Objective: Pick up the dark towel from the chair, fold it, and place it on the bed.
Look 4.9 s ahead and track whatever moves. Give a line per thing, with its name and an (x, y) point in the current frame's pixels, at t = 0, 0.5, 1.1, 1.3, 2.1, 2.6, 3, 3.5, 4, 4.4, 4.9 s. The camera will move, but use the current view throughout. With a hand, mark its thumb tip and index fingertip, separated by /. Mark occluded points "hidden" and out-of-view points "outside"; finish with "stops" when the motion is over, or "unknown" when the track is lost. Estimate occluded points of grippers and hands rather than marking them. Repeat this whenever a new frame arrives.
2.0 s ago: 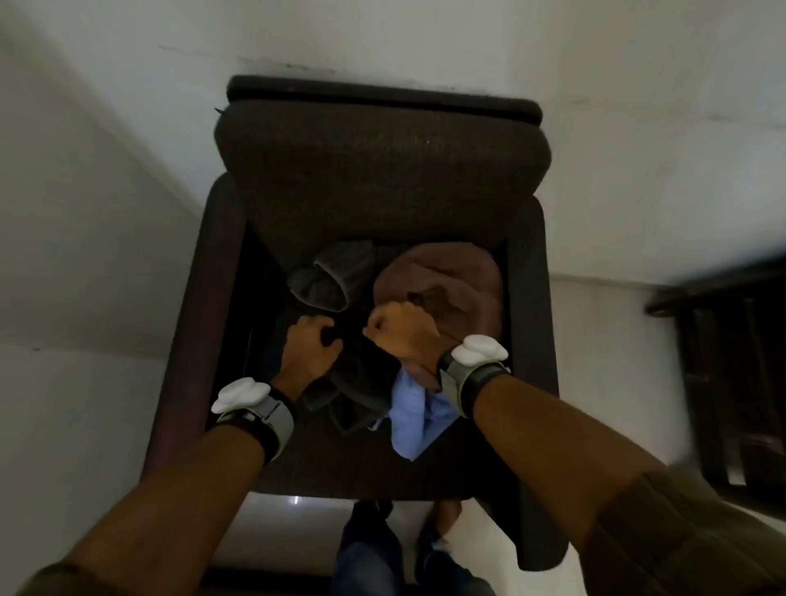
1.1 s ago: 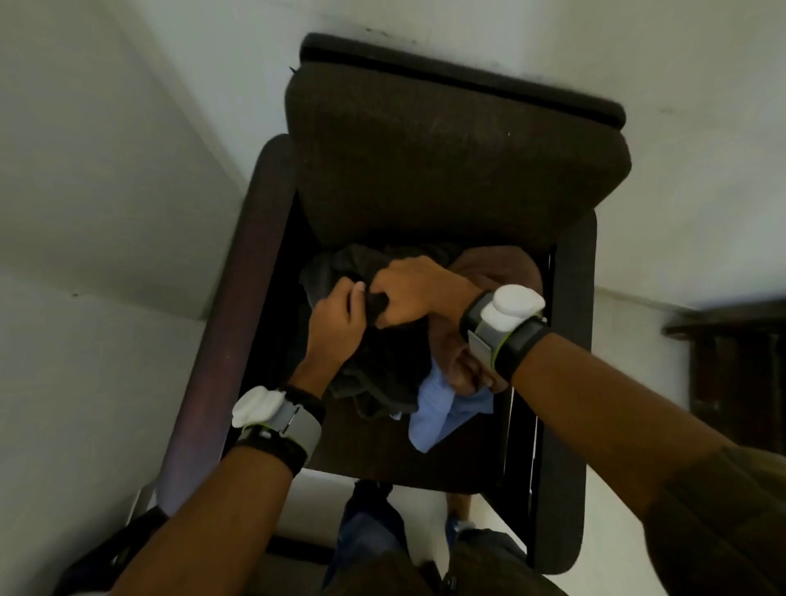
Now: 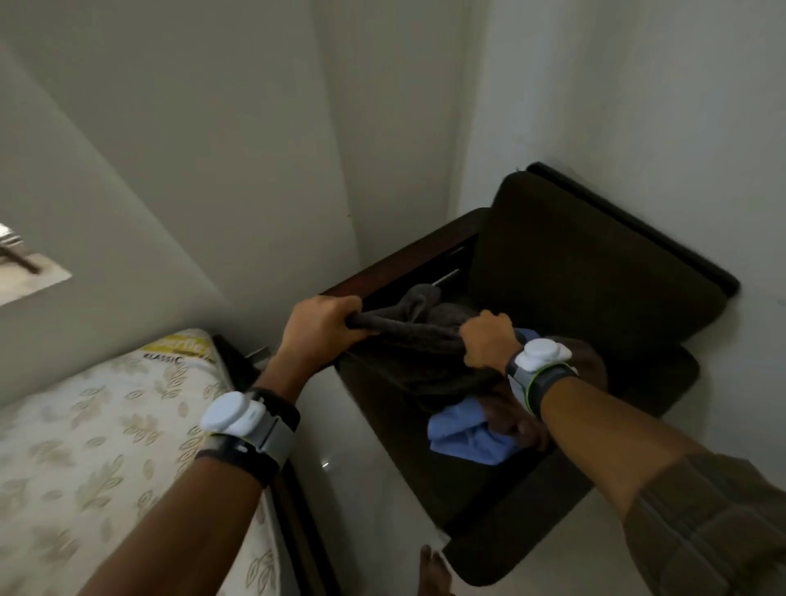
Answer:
dark grey ribbed towel: (411, 342) (186, 398) outside outside outside outside outside outside outside outside outside
left hand: (375, 330)/(346, 326) (84, 393)/(58, 411) unknown
right hand: (466, 353)/(469, 341) (249, 295)/(259, 300) unknown

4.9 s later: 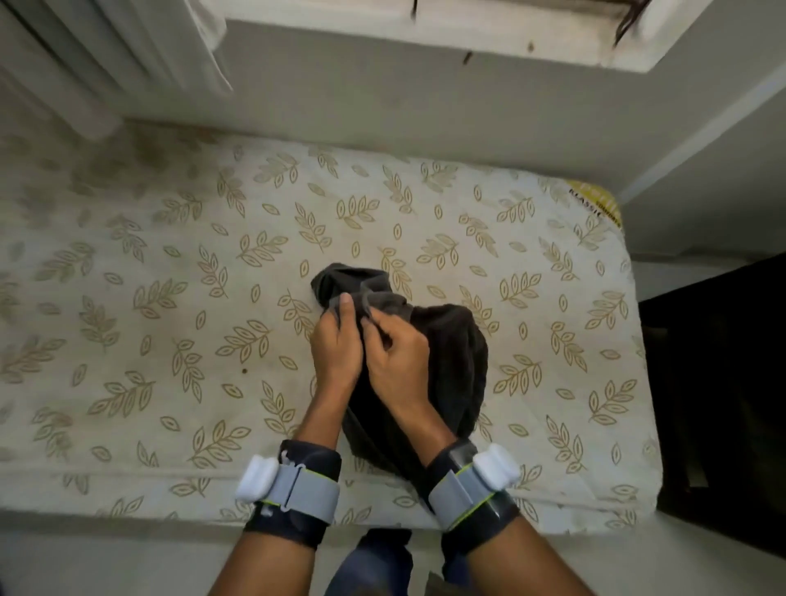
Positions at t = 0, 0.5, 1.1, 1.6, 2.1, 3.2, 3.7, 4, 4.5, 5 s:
dark grey ribbed towel: (436, 369) (439, 373) (416, 369) (456, 365) (514, 337) hidden (469, 287) (467, 381) (509, 370) (490, 316)
left hand: (343, 294)/(361, 317) (380, 294)/(396, 314) (388, 252)/(402, 284) (364, 103)/(401, 123) (198, 2)/(217, 28) unknown
right hand: (368, 320)/(362, 306) (372, 324)/(362, 315) (435, 382)/(432, 359) (531, 414)/(529, 392) (634, 382)/(625, 388) unknown

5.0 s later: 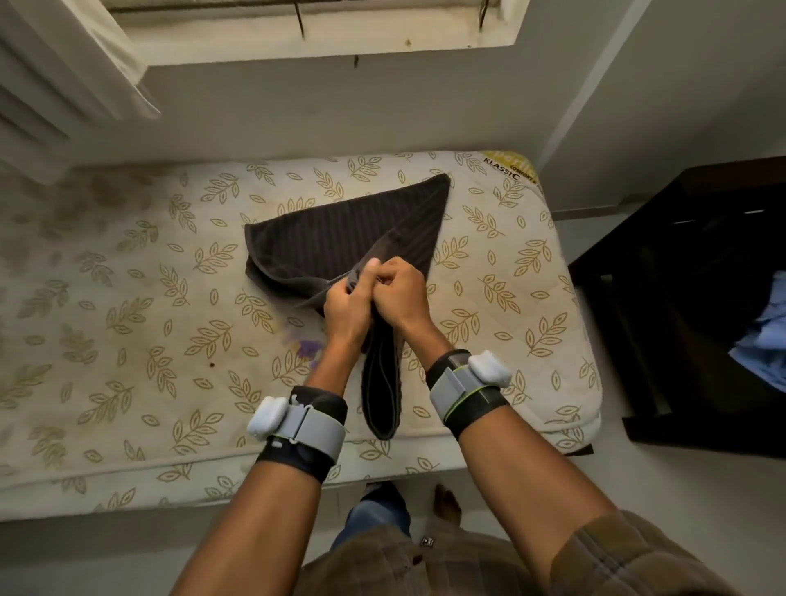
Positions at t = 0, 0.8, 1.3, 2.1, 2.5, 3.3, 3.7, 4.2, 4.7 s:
dark grey ribbed towel: (362, 252) (393, 265) (404, 339) (326, 156) (317, 82) (404, 380) (385, 342) stops
left hand: (372, 265)/(384, 283) (337, 240)/(346, 243) (159, 233)/(160, 210) outside outside (363, 416)/(342, 434) (330, 283)/(316, 296) (349, 315)/(330, 304) (347, 343)/(331, 333)
right hand: (371, 278)/(367, 287) (454, 339)/(458, 344) (585, 219)/(577, 209) outside outside (475, 390)/(475, 388) (414, 263)/(418, 268) (414, 293)/(435, 279) (428, 319)/(432, 304)

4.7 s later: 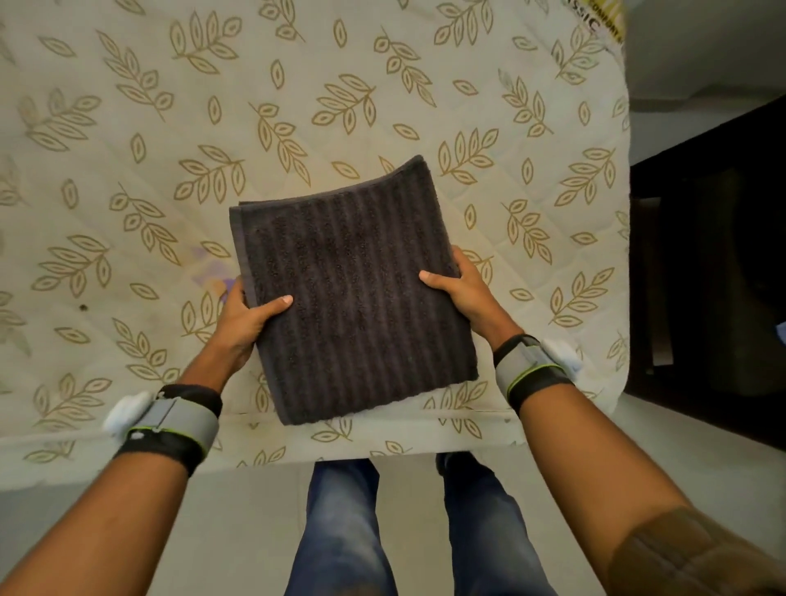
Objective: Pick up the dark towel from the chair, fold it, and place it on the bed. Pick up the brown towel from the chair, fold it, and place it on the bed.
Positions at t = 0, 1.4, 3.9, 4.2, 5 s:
dark grey ribbed towel: (354, 295) (540, 241) hidden hidden hidden
left hand: (292, 299)/(269, 275) (489, 293)/(447, 275) outside outside outside
right hand: (419, 274)/(429, 248) (609, 291)/(618, 292) outside outside outside

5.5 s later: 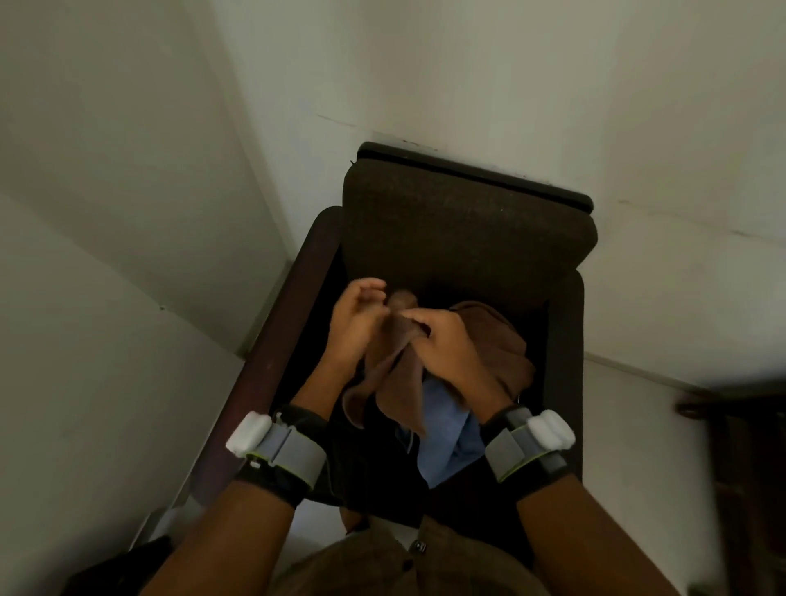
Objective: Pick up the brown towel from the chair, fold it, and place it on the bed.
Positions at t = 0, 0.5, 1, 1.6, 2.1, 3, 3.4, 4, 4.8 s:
brown towel: (411, 362) (429, 359) (407, 354) (393, 358) (387, 374) (365, 365) (374, 323) (407, 342) (388, 330)
left hand: (382, 308)/(380, 284) (415, 320)/(414, 293) (311, 311)/(332, 299) (340, 317)/(368, 309) (333, 315)/(340, 318) (333, 296)/(340, 295) (275, 255)/(291, 254) (374, 294)/(359, 252) (231, 269)/(255, 262)
right hand: (408, 330)/(390, 325) (414, 305)/(404, 301) (443, 368)/(442, 368) (383, 328)/(383, 320) (338, 320)/(331, 329) (341, 284)/(342, 292) (461, 304)/(456, 297) (398, 249)/(392, 269) (532, 285)/(523, 283)

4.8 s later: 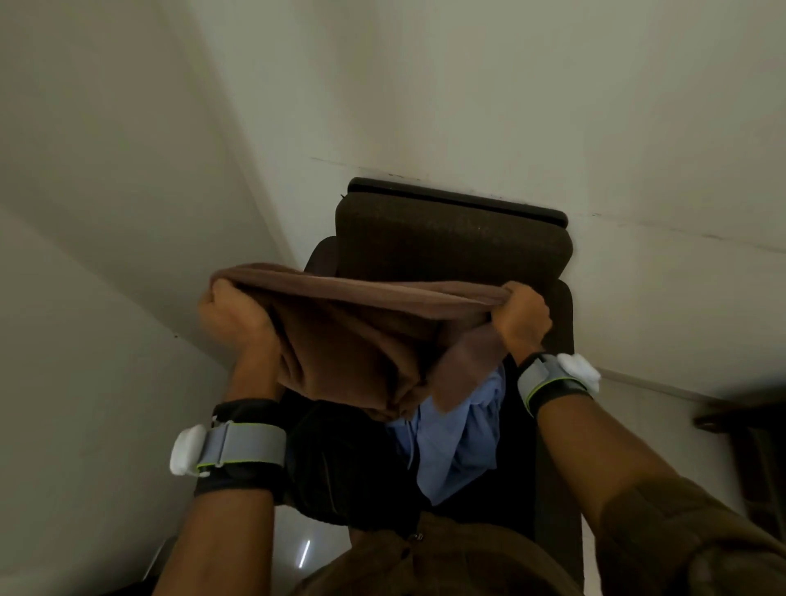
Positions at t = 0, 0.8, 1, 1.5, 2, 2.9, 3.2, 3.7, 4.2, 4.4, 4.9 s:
brown towel: (368, 338) (377, 354) (363, 376) (380, 379) (381, 384) (371, 395) (363, 393) (354, 404) (353, 405) (355, 403) (371, 412)
left hand: (225, 286)/(246, 280) (321, 316)/(355, 319) (323, 329)/(347, 334) (359, 334)/(377, 343) (362, 336)/(378, 336) (354, 363)/(370, 336) (319, 336)/(333, 338) (332, 344)/(332, 337) (327, 354)/(337, 352) (331, 344)/(340, 351) (347, 340)/(365, 333)
right hand: (504, 294)/(497, 293) (404, 311)/(383, 306) (350, 359)/(362, 359) (403, 329)/(394, 330) (384, 348)/(377, 339) (386, 330)/(378, 323) (390, 312)/(383, 295) (338, 340)/(329, 344) (333, 363)/(329, 357) (354, 342)/(350, 337) (354, 339)/(346, 332)

